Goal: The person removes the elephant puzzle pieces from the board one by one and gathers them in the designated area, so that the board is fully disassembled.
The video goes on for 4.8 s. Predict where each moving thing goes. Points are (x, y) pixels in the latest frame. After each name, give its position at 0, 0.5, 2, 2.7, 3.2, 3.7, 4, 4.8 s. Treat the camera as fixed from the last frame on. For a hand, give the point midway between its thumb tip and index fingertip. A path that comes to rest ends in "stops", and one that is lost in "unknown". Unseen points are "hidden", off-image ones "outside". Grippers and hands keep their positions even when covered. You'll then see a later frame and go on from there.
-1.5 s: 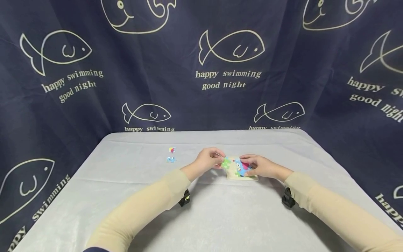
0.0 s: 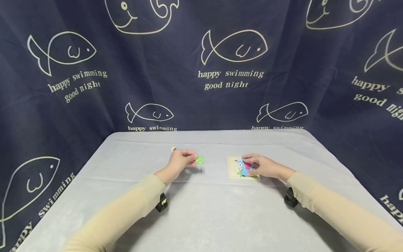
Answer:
green puzzle piece: (200, 160) (186, 164) (171, 170) stops
left hand: (201, 157) (187, 160) (171, 169) (180, 163) (200, 162) (215, 163) (225, 162) (238, 162)

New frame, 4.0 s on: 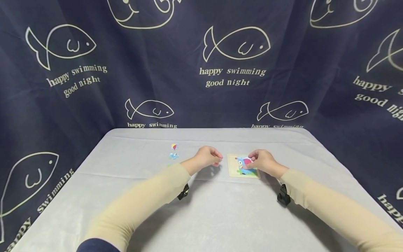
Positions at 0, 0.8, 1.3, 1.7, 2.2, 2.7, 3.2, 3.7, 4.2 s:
pale blue and pink puzzle piece: (242, 157) (242, 157) (242, 157) (242, 157) (242, 157) (241, 155) (239, 153) (236, 145) (228, 142)
left hand: (225, 160) (238, 160) stops

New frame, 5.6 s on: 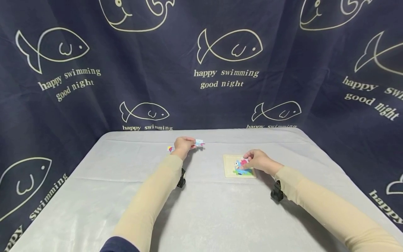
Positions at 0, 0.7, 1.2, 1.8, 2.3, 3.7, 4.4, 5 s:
pale blue and pink puzzle piece: (200, 143) (195, 146) (193, 147) stops
left hand: (199, 142) (194, 146) (190, 147) (186, 147) (193, 143) (227, 157) (237, 163) (240, 165)

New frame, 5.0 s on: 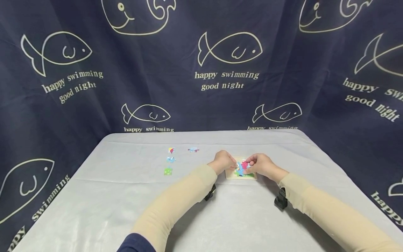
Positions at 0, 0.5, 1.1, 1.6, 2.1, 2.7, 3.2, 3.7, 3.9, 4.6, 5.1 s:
blue puzzle piece with elephant eye: (240, 166) (240, 166) (240, 166) (240, 166) (239, 164) (234, 158) (227, 156) (223, 154) (219, 153) (208, 153) (200, 153)
left hand: (240, 166) (240, 166) (239, 165) (239, 164) (240, 162) (236, 155) (229, 153) (225, 152) (221, 151) (210, 150) (202, 151)

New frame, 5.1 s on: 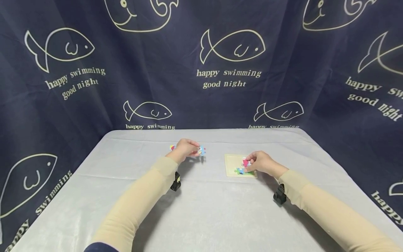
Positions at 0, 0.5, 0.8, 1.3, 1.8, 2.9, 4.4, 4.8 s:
blue puzzle piece with elephant eye: (201, 151) (194, 153) (193, 155) stops
left hand: (203, 149) (196, 149) (194, 152) (195, 154) (194, 155) (191, 151) (227, 160) (236, 164)

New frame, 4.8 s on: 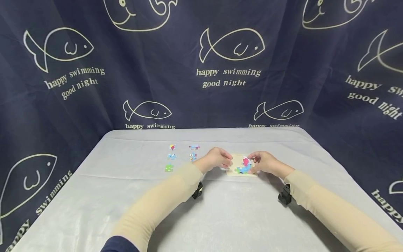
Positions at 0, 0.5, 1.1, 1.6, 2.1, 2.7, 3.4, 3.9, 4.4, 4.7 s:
blue and green puzzle piece: (242, 169) (242, 169) (243, 170) (243, 169) (242, 168) (235, 164) (217, 158) (202, 159) (197, 162) (192, 167)
left hand: (236, 163) (241, 168) (243, 172) (243, 171) (243, 169) (236, 165) (218, 159) (202, 157) (196, 161) (192, 166)

